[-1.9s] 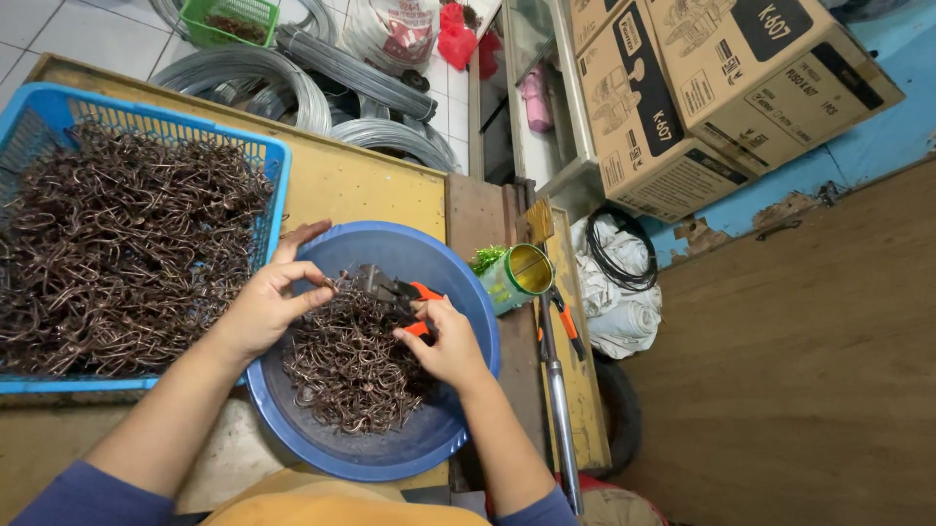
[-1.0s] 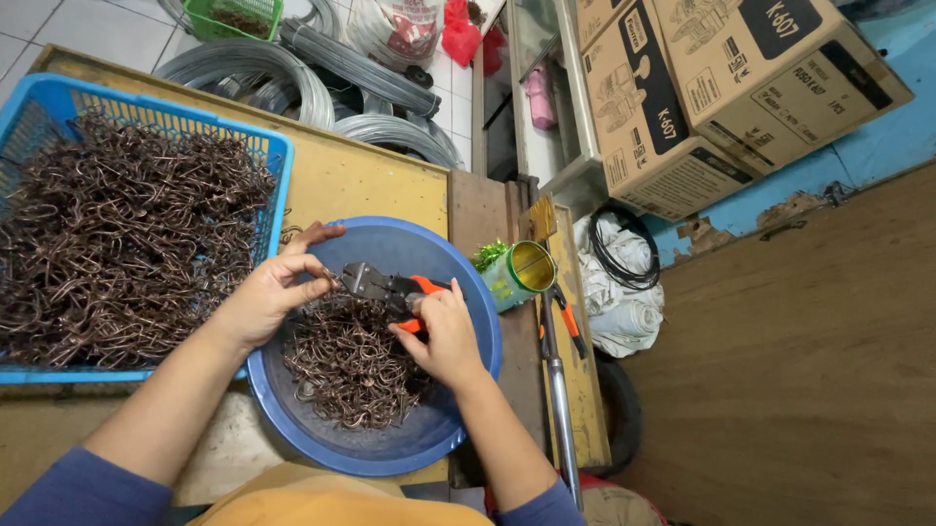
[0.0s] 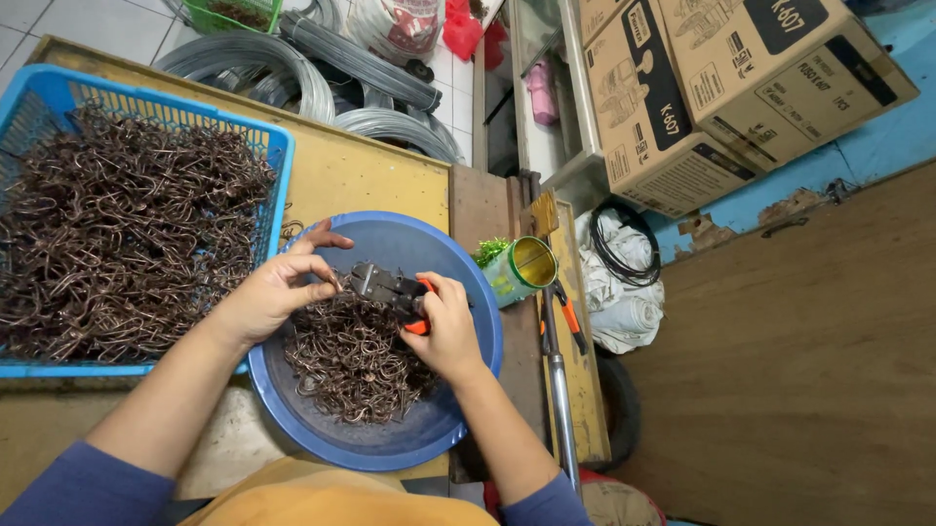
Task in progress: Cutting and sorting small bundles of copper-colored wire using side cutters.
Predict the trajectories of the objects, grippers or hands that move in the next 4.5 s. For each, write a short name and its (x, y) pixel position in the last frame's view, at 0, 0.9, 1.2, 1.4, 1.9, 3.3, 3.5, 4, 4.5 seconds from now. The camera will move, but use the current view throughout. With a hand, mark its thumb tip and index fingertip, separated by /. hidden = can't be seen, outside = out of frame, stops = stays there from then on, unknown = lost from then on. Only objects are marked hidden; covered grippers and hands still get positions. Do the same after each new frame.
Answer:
orange-handled side cutters: (399, 292) (391, 295) (378, 305) (378, 301) (383, 289) (396, 290) (398, 289) (395, 289) (394, 297)
small copper-colored wire bundle: (341, 286) (341, 279) (336, 273) (336, 271) (327, 256) (339, 264) (337, 267) stops
left hand: (339, 290)/(338, 290) (338, 282)/(337, 284) (334, 278)/(335, 279) (335, 277)/(334, 279) (326, 259)/(325, 264) (335, 271)/(335, 277) (334, 274)/(334, 280) (335, 272)/(335, 276) (339, 279)/(334, 285)
right hand: (406, 326)/(424, 317) (393, 337)/(414, 321) (376, 362)/(399, 327) (372, 358)/(393, 336) (387, 343)/(403, 329) (410, 326)/(417, 275) (413, 324)/(426, 266) (410, 322)/(420, 277) (399, 327)/(406, 298)

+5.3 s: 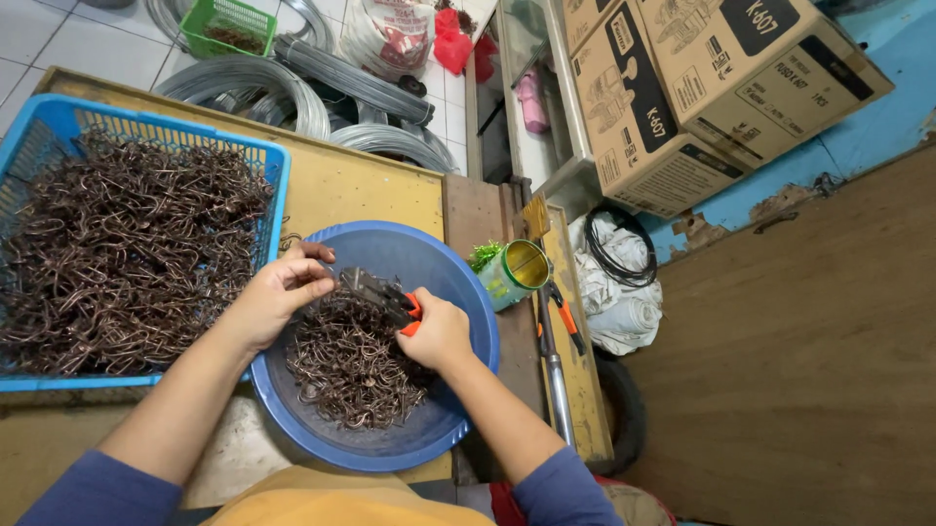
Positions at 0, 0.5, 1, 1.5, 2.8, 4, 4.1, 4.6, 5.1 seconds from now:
orange-handled side cutters: (389, 300) (412, 293) (451, 286) (436, 287) (374, 371) (373, 370) (374, 370) (374, 369) (398, 332)
small copper-colored wire bundle: (335, 278) (324, 267) (301, 241) hidden hidden hidden hidden hidden hidden
small copper-colored wire bundle: hidden hidden hidden hidden hidden hidden hidden (201, 228) (288, 238)
left hand: (333, 286)/(333, 290) (315, 268)/(320, 275) (301, 253)/(303, 253) (264, 264)/(235, 225) (209, 276)/(203, 281) (230, 284)/(228, 274) (232, 286)/(231, 284) (210, 225)/(191, 225) (282, 230)/(269, 231)
right hand: (401, 331)/(411, 315) (415, 319)/(425, 300) (433, 304)/(445, 273) (425, 313)/(420, 305) (400, 357)/(404, 347) (405, 362)/(397, 337) (404, 362)/(398, 338) (404, 356)/(403, 345) (410, 336)/(402, 307)

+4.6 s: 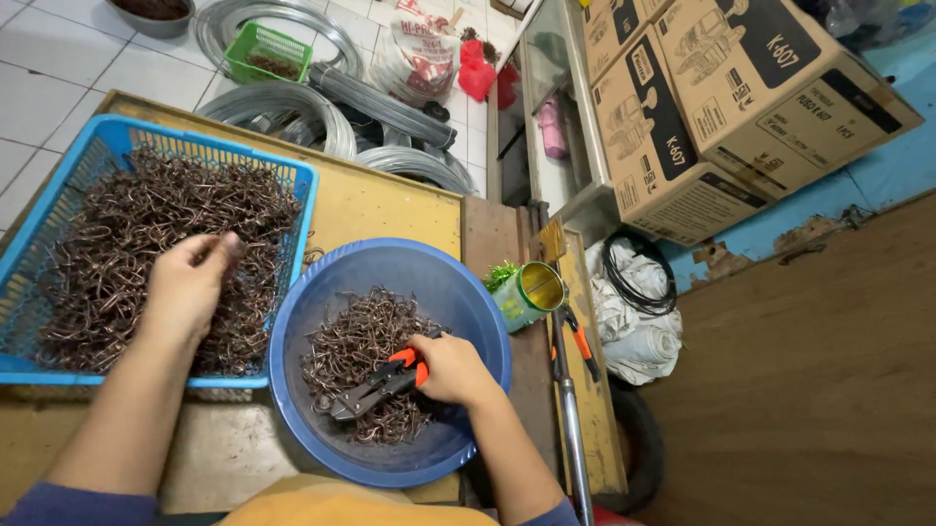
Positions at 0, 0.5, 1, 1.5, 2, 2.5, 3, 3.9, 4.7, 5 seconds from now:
orange-handled side cutters: (385, 383) (410, 348) (435, 321) (429, 310) (421, 312) stops
small copper-colored wire bundle: (231, 240) (311, 252) (357, 272) (369, 306) (362, 307) (363, 311) (360, 309) (366, 317) stops
left hand: (240, 237)/(222, 236) (305, 244)/(293, 244) (356, 280)/(354, 262) (371, 305)/(363, 303) (361, 312)/(358, 309) (363, 316)/(360, 315) stops
right hand: (415, 371)/(415, 361) (421, 352)/(415, 323) (431, 338)/(437, 303) (423, 335)/(448, 299) (421, 336)/(445, 298) (419, 337)/(445, 300) (409, 333)/(437, 304) (411, 330)/(443, 301) stops

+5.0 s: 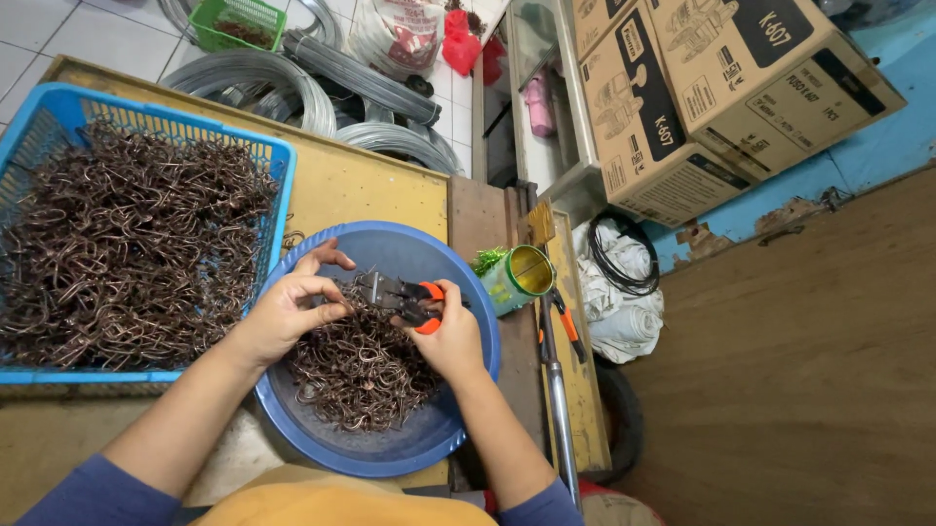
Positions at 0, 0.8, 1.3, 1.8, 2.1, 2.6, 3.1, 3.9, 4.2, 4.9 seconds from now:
small copper-colored wire bundle: (350, 305) (340, 297) (343, 301) (346, 305) (347, 306) (345, 302) (341, 289) stops
left hand: (349, 309)/(348, 311) (339, 305)/(334, 311) (342, 309)/(338, 312) (346, 313)/(345, 312) (345, 312)/(343, 311) (346, 309)/(343, 310) (342, 295)/(337, 299) (338, 291)/(332, 292) (338, 293)/(332, 296) (349, 289)/(333, 292)
right hand: (394, 320)/(433, 286) (403, 319)/(442, 281) (416, 324)/(443, 285) (421, 324)/(432, 285) (423, 322)/(434, 291) (414, 331)/(423, 303) (380, 348)/(418, 301) (409, 340)/(417, 300) (408, 345)/(415, 300) (409, 338)/(413, 308)

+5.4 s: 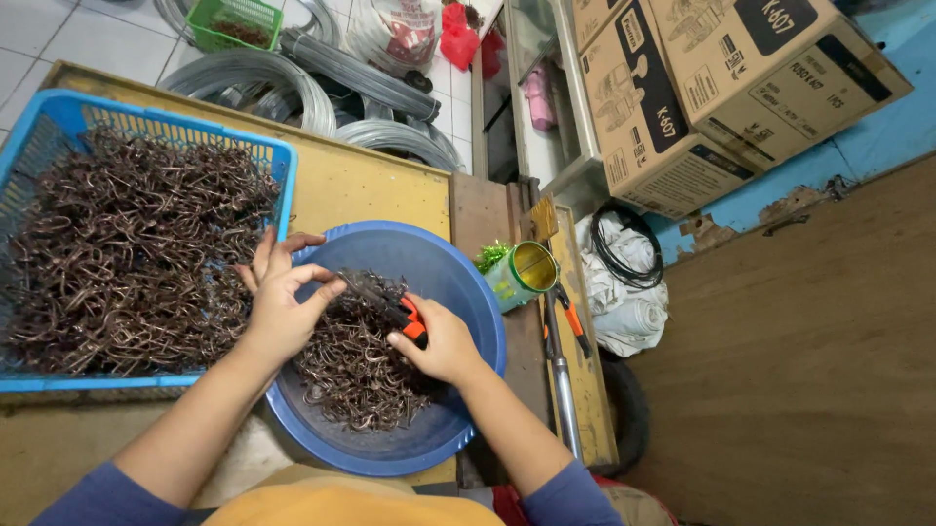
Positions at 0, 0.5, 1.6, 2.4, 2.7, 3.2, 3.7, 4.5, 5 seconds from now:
right hand: (388, 337)/(405, 294) (410, 335)/(411, 306) (410, 338)/(411, 313) (415, 303)/(407, 318) (415, 301)/(410, 323) (414, 302)/(411, 316) (404, 335)/(423, 326) stops

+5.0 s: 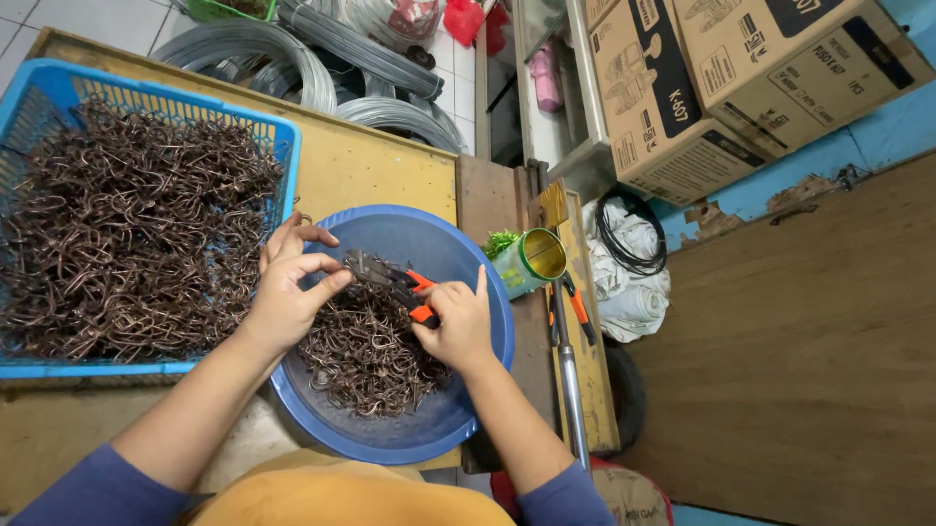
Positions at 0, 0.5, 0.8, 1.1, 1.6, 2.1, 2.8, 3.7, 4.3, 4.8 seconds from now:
orange-handled side cutters: (399, 285) (398, 287) (398, 288) (401, 288) (401, 289) (400, 295) (455, 267) (421, 275) stops
left hand: (352, 274)/(346, 278) (356, 277)/(349, 282) (355, 277)/(349, 280) (356, 278)/(350, 281) (357, 277)/(350, 278) (356, 277)/(348, 279) (400, 342)/(413, 320) (169, 248)/(145, 240) (204, 278)/(177, 244) (189, 296)/(190, 277)
right hand: (417, 320)/(429, 312) (419, 322)/(421, 311) (418, 321)/(422, 310) (420, 322)/(425, 278) (419, 323)/(419, 298) (417, 327)/(424, 314) (442, 298)/(446, 273) (424, 313)/(419, 305) (421, 316)/(409, 294) (421, 316)/(411, 296)

